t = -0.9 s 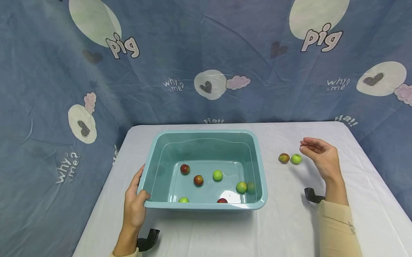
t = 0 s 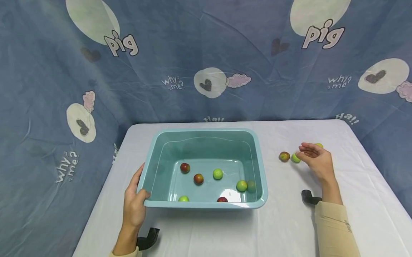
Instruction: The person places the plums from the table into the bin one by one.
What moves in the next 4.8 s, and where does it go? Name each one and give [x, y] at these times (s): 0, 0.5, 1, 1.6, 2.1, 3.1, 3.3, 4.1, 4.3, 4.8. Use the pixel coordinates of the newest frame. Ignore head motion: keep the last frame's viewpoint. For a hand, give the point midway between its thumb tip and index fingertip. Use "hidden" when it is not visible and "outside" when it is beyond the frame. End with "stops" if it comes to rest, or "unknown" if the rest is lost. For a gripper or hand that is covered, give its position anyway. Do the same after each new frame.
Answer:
green plum: [295, 158] [295, 158] [297, 156] [297, 157] [297, 153] [300, 144] [301, 142] [300, 137] [299, 136] [287, 132]
right hand: [292, 149] [289, 151] [288, 154] [287, 156] [288, 152] [290, 143] [291, 141] [290, 137] [289, 136] [277, 133]

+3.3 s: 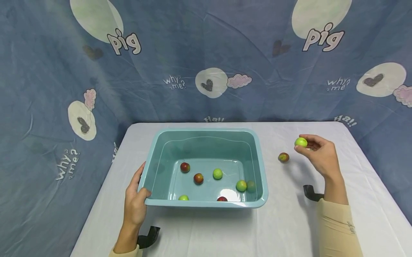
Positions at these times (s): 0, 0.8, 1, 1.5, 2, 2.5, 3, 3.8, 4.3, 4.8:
green plum: [301, 143] [300, 137] [300, 136] [288, 133] [275, 131] [260, 132] [250, 139] [238, 163] stops
right hand: [290, 142] [290, 137] [289, 136] [277, 134] [263, 132] [250, 134] [243, 136] [254, 134] [263, 132] [275, 131]

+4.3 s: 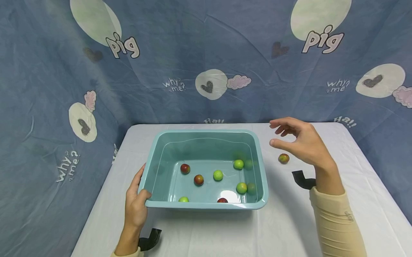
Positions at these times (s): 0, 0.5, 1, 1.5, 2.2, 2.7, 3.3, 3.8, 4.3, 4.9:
right hand: [263, 134] [275, 133] [284, 134] [290, 133] [289, 136] [285, 142] [281, 145] [279, 148] [278, 149] [276, 152]

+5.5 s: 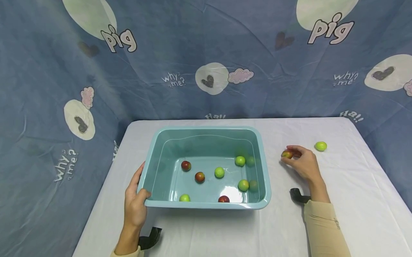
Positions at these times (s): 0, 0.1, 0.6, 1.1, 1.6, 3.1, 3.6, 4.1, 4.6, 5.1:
red-green plum: [287, 154] [287, 154] [287, 154] [287, 152] [288, 149] [294, 136] [293, 133] [288, 129] [274, 127] [263, 129]
right hand: [278, 153] [278, 153] [279, 153] [279, 150] [278, 148] [284, 136] [283, 132] [277, 131] [264, 129] [254, 131]

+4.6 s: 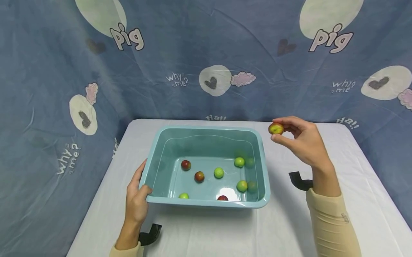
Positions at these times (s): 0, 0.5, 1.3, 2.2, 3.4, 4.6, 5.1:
red-green plum: [276, 129] [266, 130] [242, 172] stops
right hand: [266, 130] [256, 132] [245, 137] [259, 135] [287, 133] [313, 134] [316, 135]

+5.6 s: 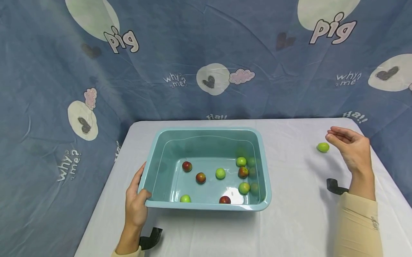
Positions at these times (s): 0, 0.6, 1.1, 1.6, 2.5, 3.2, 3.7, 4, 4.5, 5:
green plum: [323, 147] [323, 147] [323, 147] [323, 147] [322, 147] [322, 143] [320, 138] [319, 133] [317, 126] [307, 124]
right hand: [320, 132] [320, 135] [318, 139] [316, 142] [315, 146] [314, 142] [312, 137] [311, 132] [310, 125] [300, 123]

